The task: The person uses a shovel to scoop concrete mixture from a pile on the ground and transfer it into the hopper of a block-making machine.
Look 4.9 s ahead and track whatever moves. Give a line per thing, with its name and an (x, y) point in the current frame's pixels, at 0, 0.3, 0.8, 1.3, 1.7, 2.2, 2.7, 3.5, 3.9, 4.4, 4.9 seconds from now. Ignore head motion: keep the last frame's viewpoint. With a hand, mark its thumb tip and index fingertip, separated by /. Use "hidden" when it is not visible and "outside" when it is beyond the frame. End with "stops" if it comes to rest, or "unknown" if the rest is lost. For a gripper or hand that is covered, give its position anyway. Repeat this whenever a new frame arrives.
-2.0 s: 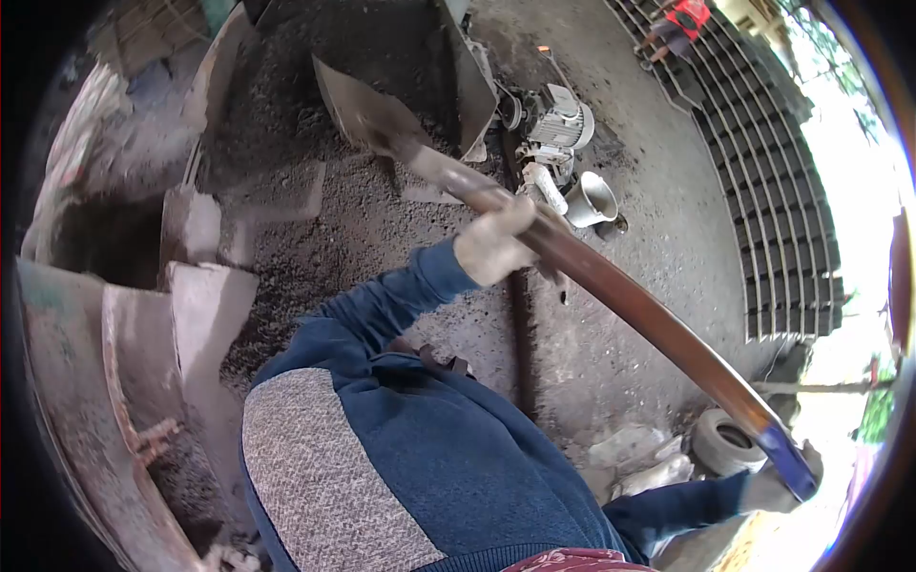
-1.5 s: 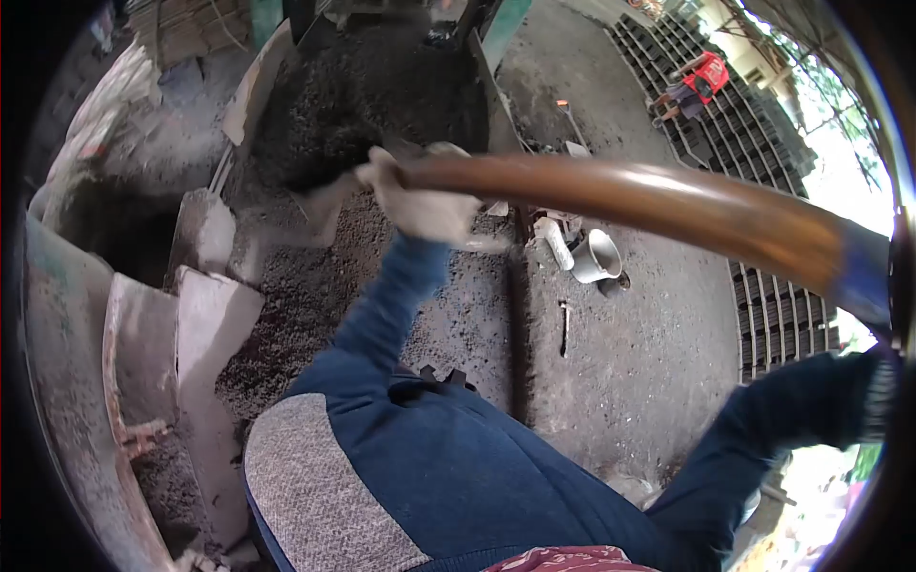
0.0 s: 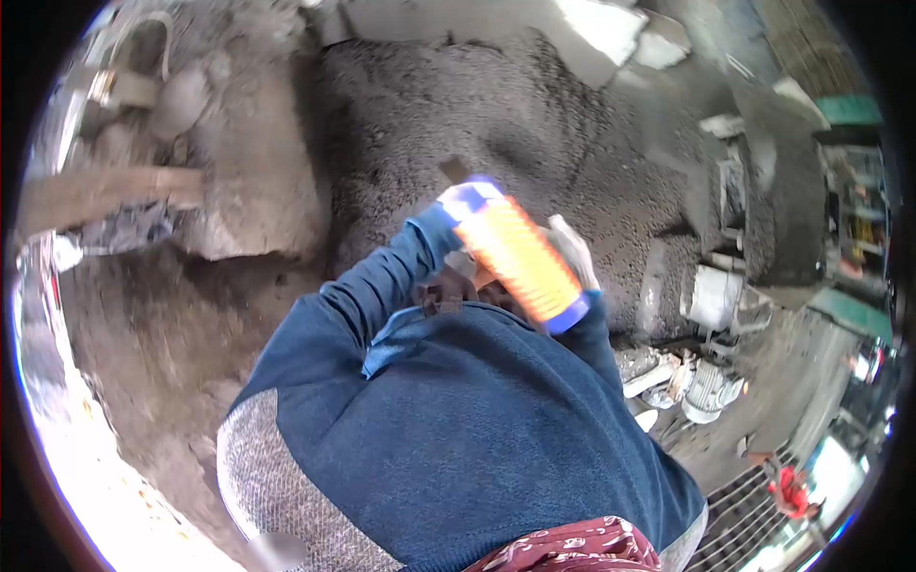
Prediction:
wooden shovel with purple and orange grip: (484, 222) (431, 237) (390, 260) (388, 195) (411, 210) (600, 92) (418, 172) (383, 252) (417, 250) (671, 39) (650, 137)
left hand: (495, 197)/(495, 210) (317, 285)/(319, 274) (314, 385)/(330, 383) (306, 297)/(320, 303) (311, 313)/(329, 322) (396, 145)/(407, 153) (321, 280)/(331, 282) (343, 350)/(358, 351) (344, 351)/(357, 353) (402, 18)/(404, 33) (442, 195)/(443, 186)
right hand: (556, 227)/(543, 222) (494, 200)/(496, 197) (391, 232)/(393, 233) (385, 181)/(386, 184) (413, 184)/(417, 186) (653, 78)/(646, 82) (443, 125)/(444, 131) (377, 230)/(380, 234) (414, 213)/(418, 218) (695, 34)/(692, 38) (692, 124)/(684, 129)

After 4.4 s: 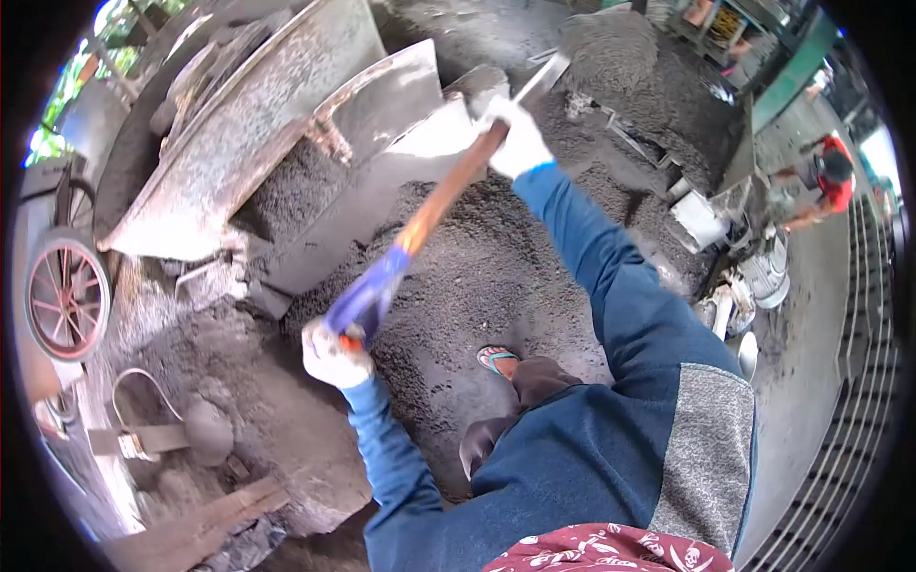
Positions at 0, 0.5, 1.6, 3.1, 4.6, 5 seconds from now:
wooden shovel with purple and orange grip: (472, 160) (527, 248) (447, 465) (651, 263) (602, 304) (599, 191)
left hand: (323, 335)/(332, 336) (447, 403)/(443, 395) (480, 540)/(489, 531) (429, 412)/(435, 402) (591, 273)/(591, 282) (598, 191)/(597, 197)
right hand: (483, 118)/(485, 122) (545, 194)/(544, 204) (432, 454)/(436, 454) (629, 263)/(641, 254) (696, 433)/(697, 430) (649, 262)/(648, 262)

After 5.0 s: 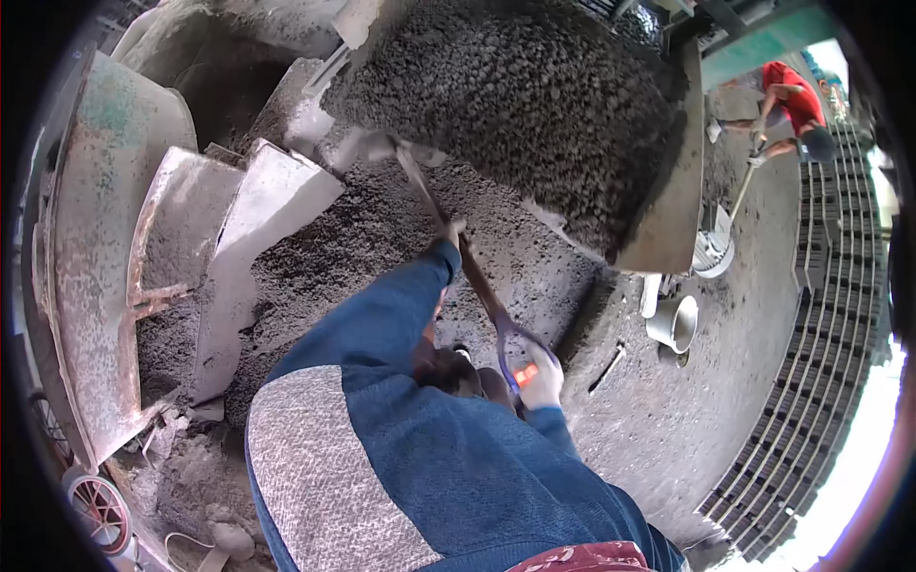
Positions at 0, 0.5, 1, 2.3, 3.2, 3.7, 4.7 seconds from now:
wooden shovel with purple and orange grip: (458, 243) (487, 238) (507, 237) (419, 203) (477, 392) (464, 427) (415, 410)
left hand: (463, 223)/(463, 233) (505, 241)/(500, 252) (469, 157)/(467, 164) (431, 200)/(430, 211) (480, 355)/(478, 362) (469, 438)/(464, 442) (421, 371)/(421, 386)
right hand: (530, 352)/(529, 349) (536, 329)/(538, 322) (523, 242)/(531, 234) (485, 270)/(485, 251) (521, 500)/(528, 493) (464, 526)/(465, 527) (452, 528)/(450, 527)

